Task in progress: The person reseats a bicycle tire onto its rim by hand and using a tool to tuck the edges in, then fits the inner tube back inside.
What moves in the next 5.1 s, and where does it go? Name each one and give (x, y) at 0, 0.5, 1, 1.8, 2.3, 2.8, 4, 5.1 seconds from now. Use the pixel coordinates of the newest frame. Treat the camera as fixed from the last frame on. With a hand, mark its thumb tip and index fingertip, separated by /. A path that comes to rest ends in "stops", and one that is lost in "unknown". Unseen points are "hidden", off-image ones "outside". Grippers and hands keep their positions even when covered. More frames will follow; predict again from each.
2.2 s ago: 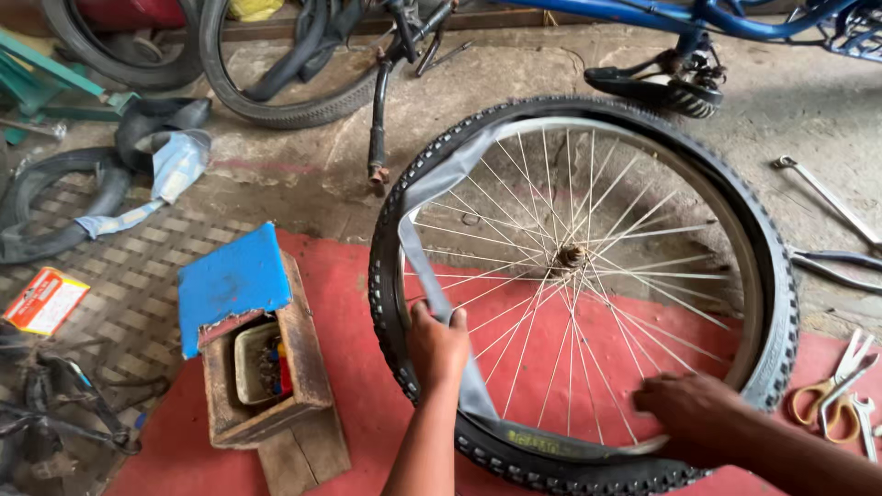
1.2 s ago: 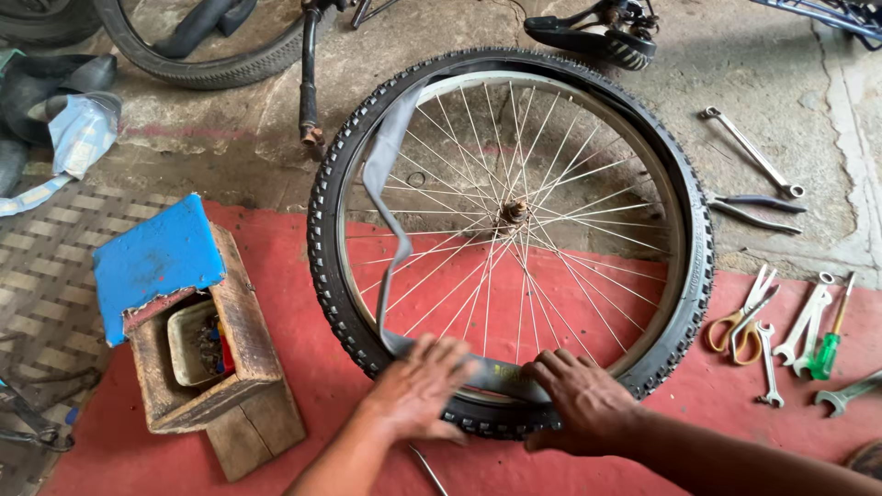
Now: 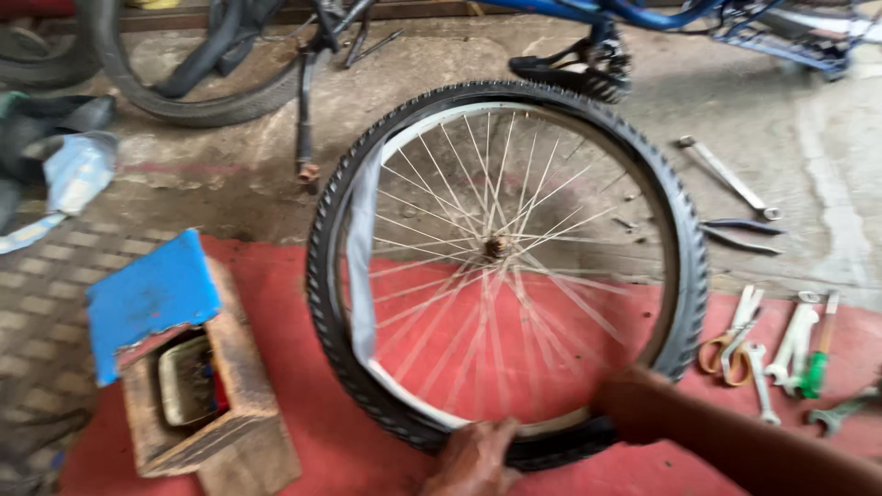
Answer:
spoked bicycle wheel with knobby black tire: (502, 265) (512, 250) (494, 246) (509, 234) (518, 234) (512, 236) (493, 259) (514, 245)
gray rubber inner tube: (361, 262) (400, 346) (391, 364) (403, 348) (471, 387) hidden hidden hidden
left hand: (513, 477)/(515, 429) (459, 427)/(474, 397) (484, 437)/(494, 415) (518, 415)/(527, 387) (421, 382)/(436, 357) (432, 422)/(436, 374) (409, 389)/(380, 400) (394, 330)/(371, 355)
right hand: (625, 436)/(609, 425) (576, 461)/(546, 398) (626, 411)/(589, 365) (626, 383)/(613, 361) (520, 453)/(508, 387) (578, 428)/(560, 392) (541, 426)/(527, 399) (423, 374)/(417, 361)

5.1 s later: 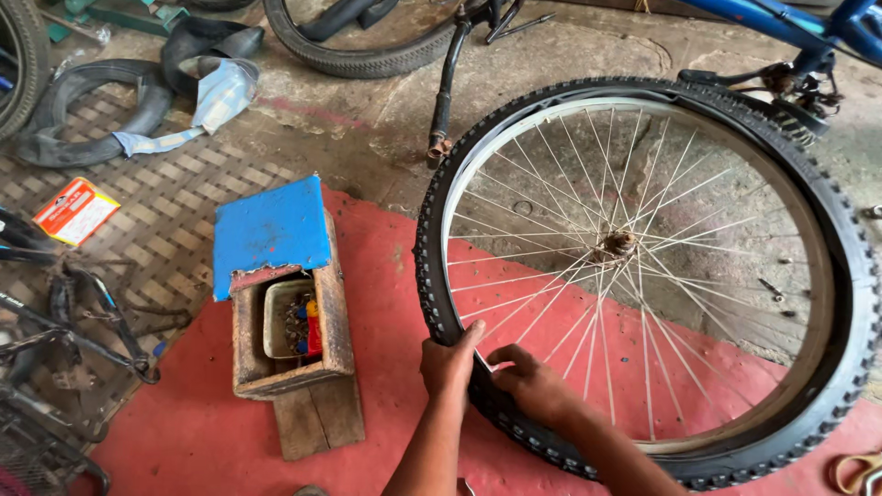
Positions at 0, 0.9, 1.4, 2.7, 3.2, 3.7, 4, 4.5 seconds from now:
left hand: (481, 323)/(448, 340) (472, 331)/(461, 325) (466, 295)/(432, 307) (454, 378)/(481, 358) (480, 360)/(477, 308) (461, 308)/(445, 308) (479, 336)/(461, 342) (441, 381)/(465, 304)
right hand: (502, 375)/(495, 359) (511, 349)/(513, 345) (492, 387)/(493, 366) (521, 415)/(519, 403) (522, 419)/(522, 409) (547, 430)/(545, 413) (499, 405)/(506, 371) (511, 412)/(510, 394)

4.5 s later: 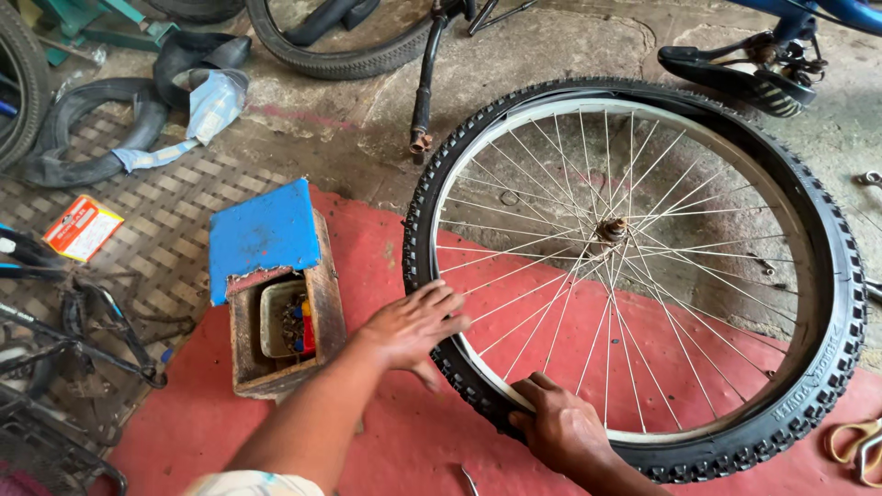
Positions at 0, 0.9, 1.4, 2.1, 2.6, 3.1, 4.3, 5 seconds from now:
spoked bicycle wheel with knobby black tire: (626, 262) (619, 253) (621, 260) (608, 257) (613, 251) (617, 258) (620, 265) (627, 269)
left hand: (442, 385)/(463, 306) (445, 340)/(455, 344) (445, 278)/(408, 288) (446, 305)/(412, 324) (451, 314)/(441, 314) (443, 301)/(445, 316) (430, 350)/(435, 280) (464, 299)/(459, 268)
right hand: (514, 416)/(512, 396) (517, 418)/(510, 392) (464, 362)/(469, 341) (473, 355)/(467, 338) (484, 346)/(489, 340) (466, 371)/(474, 361) (525, 439)/(519, 415) (523, 432)/(519, 415)

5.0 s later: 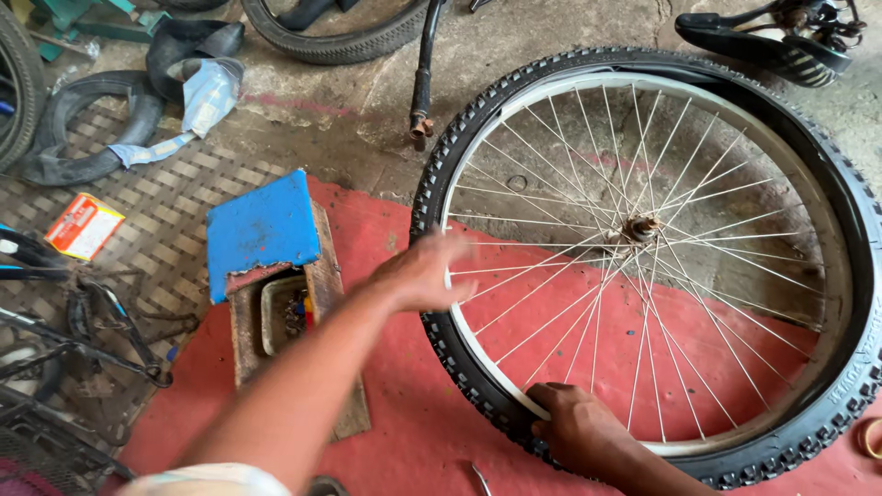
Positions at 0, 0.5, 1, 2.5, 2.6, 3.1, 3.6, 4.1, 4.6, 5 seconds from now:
spoked bicycle wheel with knobby black tire: (648, 256) (640, 261) (643, 248) (630, 241) (639, 245) (634, 237) (639, 238) (629, 258) (648, 278) (648, 264)
left hand: (474, 290)/(468, 257) (440, 267)/(436, 272) (456, 295)/(451, 302) (441, 298)/(440, 303) (447, 298)/(446, 302) (450, 298)/(445, 311) (470, 313)/(459, 306) (474, 332)/(465, 327) (505, 355)/(483, 354) (472, 346)/(439, 324)
right hand: (537, 428)/(532, 410) (546, 440)/(540, 419) (594, 450)/(580, 422) (539, 384)/(540, 363) (524, 402)/(519, 374) (534, 422)/(531, 397) (730, 427)/(705, 423) (546, 372)/(540, 332) (476, 313)/(486, 308) (478, 361)/(482, 342)

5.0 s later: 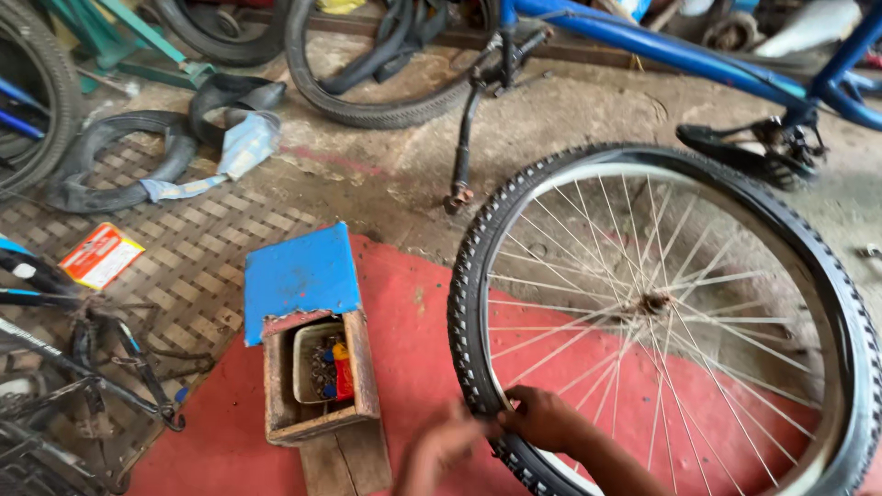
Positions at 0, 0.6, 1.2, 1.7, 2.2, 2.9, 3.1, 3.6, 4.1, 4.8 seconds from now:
spoked bicycle wheel with knobby black tire: (659, 331) (649, 319) (653, 321) (644, 322) (656, 322) (645, 315) (644, 318) (643, 317) (642, 321) (636, 312)
left hand: (491, 399)/(457, 376) (480, 339)/(479, 343) (492, 301)/(444, 300) (468, 324)/(467, 329) (477, 300)/(439, 280) (484, 332)/(487, 336) (477, 341)/(470, 343) (484, 331)/(447, 335) (465, 351)/(471, 372) (472, 326)/(473, 329)
right hand: (500, 415)/(502, 396) (496, 408)/(498, 393) (495, 401)/(506, 398) (499, 406)/(517, 406) (466, 399)/(501, 347) (471, 404)/(491, 361) (473, 415)/(486, 381) (482, 419)/(486, 390) (521, 453)/(527, 423) (467, 414)/(487, 363)

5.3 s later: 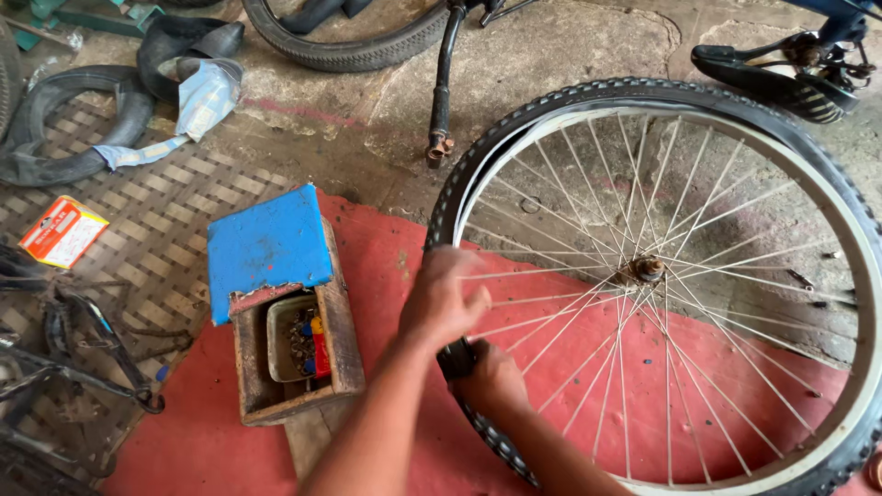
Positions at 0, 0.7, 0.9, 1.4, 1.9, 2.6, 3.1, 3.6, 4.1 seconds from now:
left hand: (484, 289)/(476, 264) (466, 301)/(453, 302) (464, 309)/(458, 307) (482, 303)/(432, 310) (470, 305)/(447, 307) (452, 312)/(462, 311) (459, 349)/(463, 328) (472, 332)/(450, 333) (467, 336)/(459, 332)
right hand: (452, 382)/(470, 345) (460, 383)/(474, 347) (464, 389)/(480, 357) (466, 358)/(484, 335) (468, 387)/(480, 370) (459, 437)/(489, 364) (458, 397)/(469, 369) (489, 391)/(498, 357) (476, 417)/(494, 394)

